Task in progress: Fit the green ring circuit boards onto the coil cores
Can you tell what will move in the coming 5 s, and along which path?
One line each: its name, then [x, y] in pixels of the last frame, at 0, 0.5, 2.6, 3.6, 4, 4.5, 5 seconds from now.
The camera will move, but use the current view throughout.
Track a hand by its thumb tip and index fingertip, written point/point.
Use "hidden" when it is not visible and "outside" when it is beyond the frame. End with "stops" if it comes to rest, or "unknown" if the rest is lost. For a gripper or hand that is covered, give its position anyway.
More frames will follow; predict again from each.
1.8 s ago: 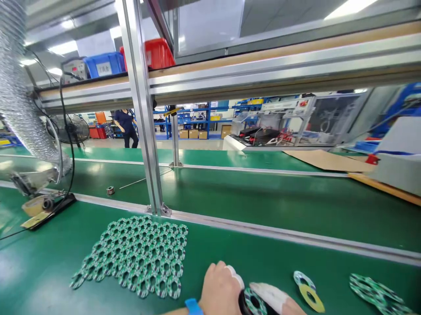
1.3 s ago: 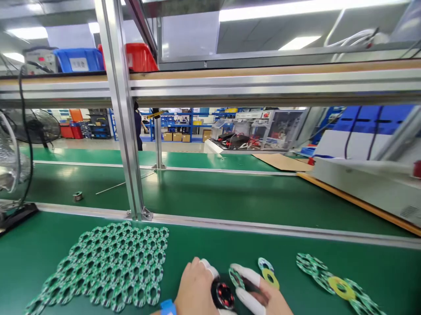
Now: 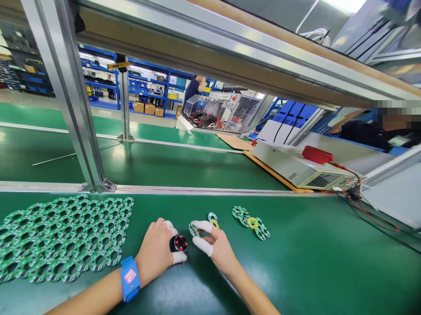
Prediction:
green ring circuit board: [194, 230] [181, 241] [181, 239] [182, 241] stops
left hand: [184, 257]/[178, 243] [185, 250]/[176, 243] [188, 251]/[175, 242] [185, 248]/[176, 243] [184, 247]/[175, 244] [182, 247]/[176, 244] [174, 249]/[179, 233]
right hand: [192, 237]/[190, 225] [182, 253]/[177, 235] [182, 249]/[181, 235] [183, 248]/[179, 234] [182, 251]/[176, 239] [181, 252]/[181, 250] [187, 255]/[179, 233]

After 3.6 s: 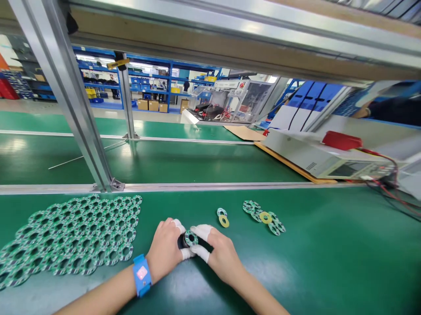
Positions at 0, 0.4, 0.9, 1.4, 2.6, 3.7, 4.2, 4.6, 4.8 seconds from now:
green ring circuit board: [191, 238] [192, 238] [192, 240] [193, 239] [191, 239] hidden [142, 180] stops
black coil core: [185, 242] [186, 241] [187, 243] [190, 242] [187, 240] hidden [141, 183] stops
black coil core: hidden hidden hidden hidden [204, 311] [193, 247] [190, 245] [190, 242] [189, 241]
left hand: [195, 245]/[185, 240] [194, 244]/[185, 240] [192, 243]/[186, 240] [184, 246]/[188, 229] [186, 246]/[193, 228] unknown
right hand: [192, 245]/[188, 231] [192, 247]/[185, 236] [191, 248]/[190, 247] [197, 251]/[189, 230] outside [194, 262]/[188, 246] [193, 262]/[186, 247] [190, 260]/[189, 237] [195, 254]/[187, 229]

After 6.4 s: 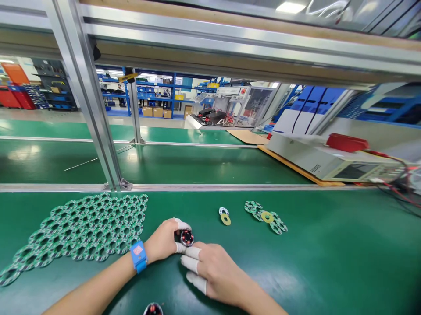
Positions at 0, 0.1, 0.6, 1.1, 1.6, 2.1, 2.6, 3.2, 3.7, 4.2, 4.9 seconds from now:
black coil core: [185, 237] [187, 238] [189, 241] [189, 245] [188, 239] [186, 241] [186, 240] [186, 241] [186, 241] [187, 241] [194, 243]
green ring circuit board with yellow back: [226, 219] [226, 219] [206, 228] [197, 235] [199, 229] [190, 237] [191, 237] [190, 237] [191, 237] stops
left hand: [189, 251]/[193, 234] [189, 252]/[193, 233] [187, 229]/[194, 225] [193, 226]/[192, 241] [196, 258]/[185, 238] [198, 246]/[183, 239] [198, 247]/[183, 241] [196, 244]/[183, 241] [197, 247]/[185, 240] [197, 253]/[185, 239] [192, 256]/[191, 251]
right hand: [191, 263]/[186, 263] [206, 235]/[199, 230] [210, 226]/[202, 223] [197, 242]/[194, 226] [200, 236]/[195, 230] [195, 243]/[189, 230] [194, 243]/[189, 230] [192, 242]/[188, 239] [195, 244]/[193, 244] [195, 246]/[190, 225] [195, 243]/[188, 231]

